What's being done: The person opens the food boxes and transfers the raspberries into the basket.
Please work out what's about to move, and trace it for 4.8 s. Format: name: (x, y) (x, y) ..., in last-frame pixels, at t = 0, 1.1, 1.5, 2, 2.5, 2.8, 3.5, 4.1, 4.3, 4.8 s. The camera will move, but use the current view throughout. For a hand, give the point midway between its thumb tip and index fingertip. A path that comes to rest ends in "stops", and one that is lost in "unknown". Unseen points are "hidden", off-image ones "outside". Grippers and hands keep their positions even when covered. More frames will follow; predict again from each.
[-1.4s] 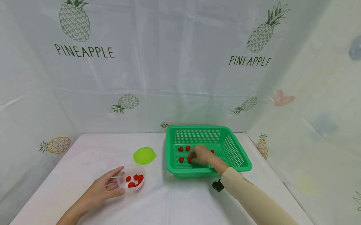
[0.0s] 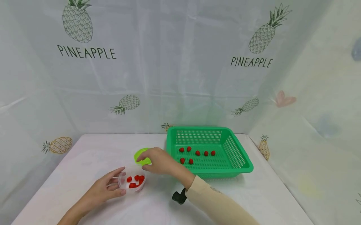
red raspberry: (137, 178) (137, 178) (137, 178) (137, 178) (134, 178) (132, 179) (135, 173) (168, 150) (182, 148) (198, 152)
right hand: (138, 167) (132, 181) (131, 181) (133, 181) (131, 182) (132, 181) (134, 176) (168, 153) (182, 150) (199, 154)

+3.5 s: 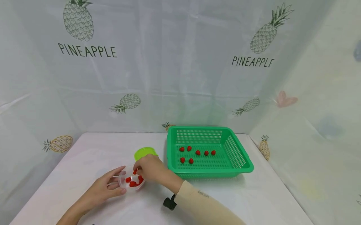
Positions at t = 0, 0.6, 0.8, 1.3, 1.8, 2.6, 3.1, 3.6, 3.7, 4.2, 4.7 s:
red raspberry: (135, 172) (168, 150) (182, 148) (198, 152) (199, 156) (199, 160) stops
right hand: (134, 175) (168, 152) (183, 150) (200, 154) (200, 159) (200, 163) (197, 156) (173, 154) (167, 156) (137, 171) (131, 181)

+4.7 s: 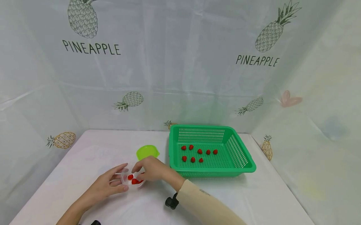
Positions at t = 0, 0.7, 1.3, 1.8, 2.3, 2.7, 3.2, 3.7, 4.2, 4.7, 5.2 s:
red raspberry: (135, 181) (133, 182) (133, 179) (140, 165) (162, 151) (189, 144) (207, 149) (209, 154) (208, 158) stops
right hand: (133, 178) (132, 184) (132, 180) (139, 166) (162, 153) (189, 146) (208, 150) (211, 156) (208, 160) (208, 160) (209, 156)

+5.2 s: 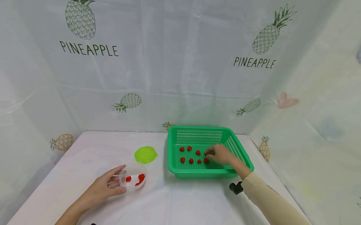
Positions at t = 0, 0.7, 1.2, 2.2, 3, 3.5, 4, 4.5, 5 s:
red raspberry: (129, 179) (129, 179) (129, 179) (129, 179) (128, 180) (127, 180) (136, 170) (153, 157) (180, 145)
right hand: (207, 157) (171, 150) (138, 165) (129, 180) (127, 182) (127, 182) (136, 172) (153, 160) (180, 147)

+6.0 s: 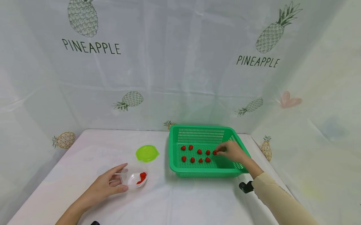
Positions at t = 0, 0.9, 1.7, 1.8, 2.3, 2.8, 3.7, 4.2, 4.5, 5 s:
red raspberry: (215, 153) (216, 159) stops
red raspberry: (143, 175) (143, 175) (143, 175) (143, 175) (143, 175) (143, 175) (143, 175) (142, 177) (143, 175) (163, 151)
right hand: (218, 154) (218, 162) (200, 149) (192, 149) (158, 157) (141, 170) (139, 178) (139, 179) (139, 175) (162, 155)

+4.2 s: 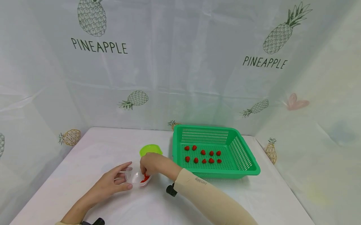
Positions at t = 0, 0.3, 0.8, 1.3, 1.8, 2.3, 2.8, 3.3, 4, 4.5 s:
red raspberry: (146, 176) (146, 174) (167, 151) (191, 151) (190, 161) (191, 165) stops
right hand: (143, 177) (142, 174) (166, 154) (191, 154) (191, 164) (190, 169) (189, 163) (162, 161) (140, 179) (139, 185)

